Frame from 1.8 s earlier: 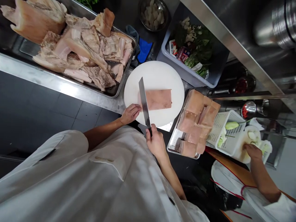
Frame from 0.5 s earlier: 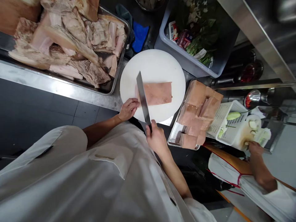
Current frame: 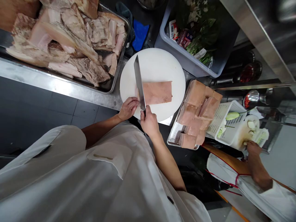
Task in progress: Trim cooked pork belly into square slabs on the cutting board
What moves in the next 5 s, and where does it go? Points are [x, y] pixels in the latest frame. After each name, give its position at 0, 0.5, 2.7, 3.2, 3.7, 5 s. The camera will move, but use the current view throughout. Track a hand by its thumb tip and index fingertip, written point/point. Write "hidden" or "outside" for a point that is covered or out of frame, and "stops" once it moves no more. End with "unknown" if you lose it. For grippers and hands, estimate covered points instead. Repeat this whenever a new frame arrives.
steel cleaver with black handle: [140, 85] [141, 87] [175, 107] [179, 104] [184, 104] [205, 153]
rectangular pork belly slab: [156, 93] [156, 93] hidden [163, 108] [150, 109] [183, 136]
right hand: [144, 116]/[144, 113] [143, 115]/[143, 112] [171, 120]/[170, 120] [176, 123]/[174, 121] [185, 125]/[184, 123] [200, 165]/[198, 166]

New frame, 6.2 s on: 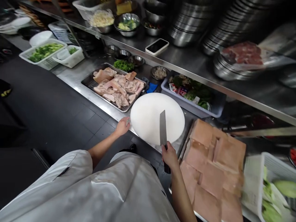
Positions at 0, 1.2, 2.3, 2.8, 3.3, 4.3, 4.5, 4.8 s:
steel cleaver with black handle: [163, 133] [160, 111] [163, 105] stops
metal tray of pork slabs: [213, 173] [213, 173] [213, 173] [213, 173] [213, 173] [207, 167] [207, 167] [206, 164]
dark grey cloth: [145, 82] [145, 82] [152, 82] hidden hidden hidden hidden hidden
left hand: [130, 124]/[131, 119] [116, 93]/[118, 92] [148, 75]/[149, 76] unknown
right hand: [162, 144]/[162, 145] [155, 117]/[157, 118] [156, 99]/[156, 97] [139, 88]/[139, 82] [160, 182]/[160, 184] [200, 205]/[194, 199] [199, 204]/[194, 200] [198, 204]/[193, 199]

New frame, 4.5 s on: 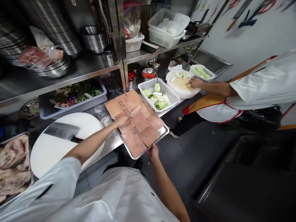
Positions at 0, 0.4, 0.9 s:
left hand: [128, 122]/[131, 119] [132, 111]/[141, 104] [149, 120]/[142, 109]

